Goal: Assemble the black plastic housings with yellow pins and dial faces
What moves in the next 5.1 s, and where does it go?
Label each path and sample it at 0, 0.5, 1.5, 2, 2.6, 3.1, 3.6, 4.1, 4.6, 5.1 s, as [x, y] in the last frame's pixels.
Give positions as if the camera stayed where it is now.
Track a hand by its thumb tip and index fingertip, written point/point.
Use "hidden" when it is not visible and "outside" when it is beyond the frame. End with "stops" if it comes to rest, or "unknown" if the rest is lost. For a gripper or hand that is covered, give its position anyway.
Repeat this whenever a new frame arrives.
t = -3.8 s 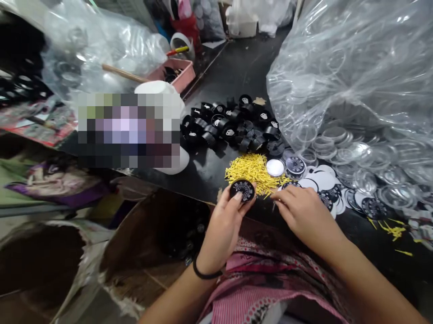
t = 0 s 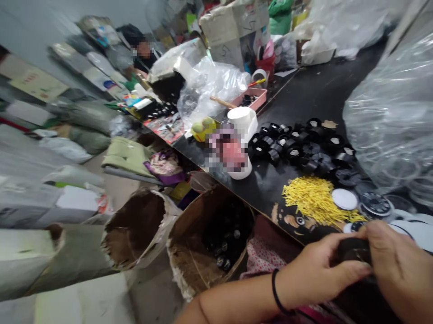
black round housing with dial face: [353, 253] [269, 232] hidden hidden hidden hidden hidden hidden hidden hidden
black round plastic housing: hidden hidden [295, 191] [338, 228] [345, 242] [328, 233] [313, 225] [316, 215] [324, 226] [328, 231]
black printed dial face: hidden hidden [371, 231] [383, 240] [361, 234] [336, 228] [313, 224] [316, 214] [326, 225] [331, 230]
left hand: [373, 269]/[366, 237] [284, 239]/[284, 219] [290, 190]/[284, 182] [328, 216]/[343, 217] [355, 250]/[353, 228] [326, 261]/[343, 236] [315, 225]/[318, 220] [318, 215]/[323, 213] [325, 228]/[324, 213] [323, 227]/[319, 205]

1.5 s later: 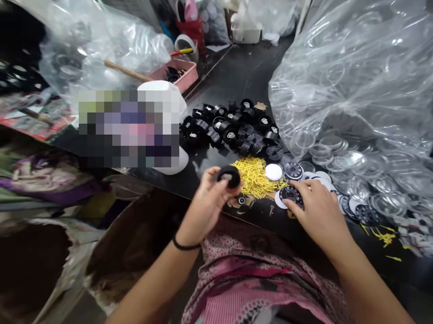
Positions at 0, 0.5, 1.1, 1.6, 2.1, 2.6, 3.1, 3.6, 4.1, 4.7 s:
black round plastic housing: [229, 177] [266, 203] [272, 213] [259, 210] [247, 207] [248, 197] [256, 204] [259, 208] [256, 199] [260, 207]
black printed dial face: [291, 196] [294, 203] [282, 202] [265, 203] [247, 205] [248, 195] [257, 203] [260, 206] [258, 200] [261, 201]
left hand: [223, 177]/[218, 170] [258, 195]/[270, 191] [277, 217]/[277, 198] [258, 234]/[269, 208] [247, 207]/[251, 200] [249, 196]/[254, 193] [254, 207]/[255, 193] [252, 207]/[251, 186] [261, 204]/[259, 195] [261, 215]/[261, 201]
right hand: [287, 200]/[291, 184] [294, 199]/[284, 191] [280, 210]/[283, 203] [275, 202]/[275, 202] [268, 199]/[272, 200] [268, 199]/[272, 196] [267, 204]/[270, 204] [268, 203]/[271, 206] [267, 204]/[266, 210] [263, 220]/[271, 226]

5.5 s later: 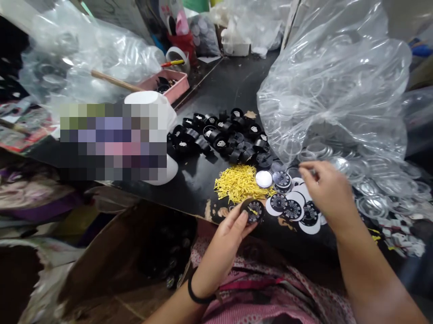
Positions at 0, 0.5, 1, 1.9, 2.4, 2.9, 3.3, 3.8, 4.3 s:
black round plastic housing: [253, 212] [248, 215] [256, 227] hidden hidden hidden hidden hidden hidden
black round plastic housing: hidden hidden hidden [223, 154] [245, 218] [237, 204] [251, 210] [243, 230] [233, 213]
black printed dial face: hidden hidden hidden [288, 210] [283, 209] [276, 208] [260, 208] [244, 231] [233, 211]
clear round plastic cover: [295, 172] [279, 193] [257, 222] hidden hidden hidden hidden hidden hidden
left hand: [243, 210]/[249, 199] [243, 211]/[257, 203] [265, 235]/[265, 209] [230, 156]/[229, 152] [228, 204]/[244, 202] [227, 197]/[241, 192] [251, 212]/[254, 194] [243, 233]/[246, 218] [234, 215]/[241, 210]

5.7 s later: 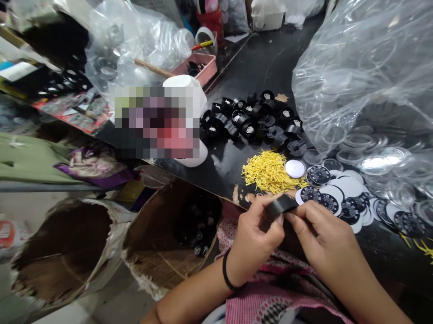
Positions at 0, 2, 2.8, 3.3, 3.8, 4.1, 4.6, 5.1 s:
black round plastic housing: hidden hidden hidden [270, 132] [282, 228] [287, 213] [282, 209] [300, 203]
black printed dial face: [311, 195] [311, 195] [311, 195] [311, 195] [311, 195] [315, 194] [309, 198] [326, 211]
left hand: [282, 214]/[287, 199] [297, 208]/[301, 194] [256, 165]/[256, 151] [276, 138]/[277, 131] [274, 217]/[282, 214] [275, 204]/[288, 202] [271, 196]/[284, 196] [287, 192]/[297, 195]
right hand: [292, 213]/[293, 227] [303, 213]/[291, 195] [272, 218]/[268, 219] unknown

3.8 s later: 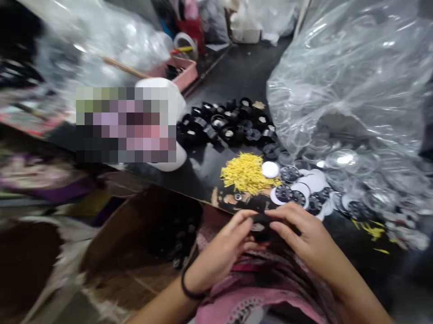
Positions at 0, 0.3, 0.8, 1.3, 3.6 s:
black round plastic housing: [260, 227] [266, 212] [261, 209] [276, 201] [254, 195]
black printed dial face: [284, 193] [290, 194] [286, 198] [299, 208] [250, 193]
left hand: [254, 216]/[261, 214] [254, 204]/[267, 202] [250, 196]/[263, 197] [263, 192]/[274, 195] [253, 192]/[257, 186]
right hand: [282, 218]/[274, 211] [293, 200]/[292, 185] [290, 203]/[286, 191] [297, 200]/[298, 202] [272, 202]/[275, 201]

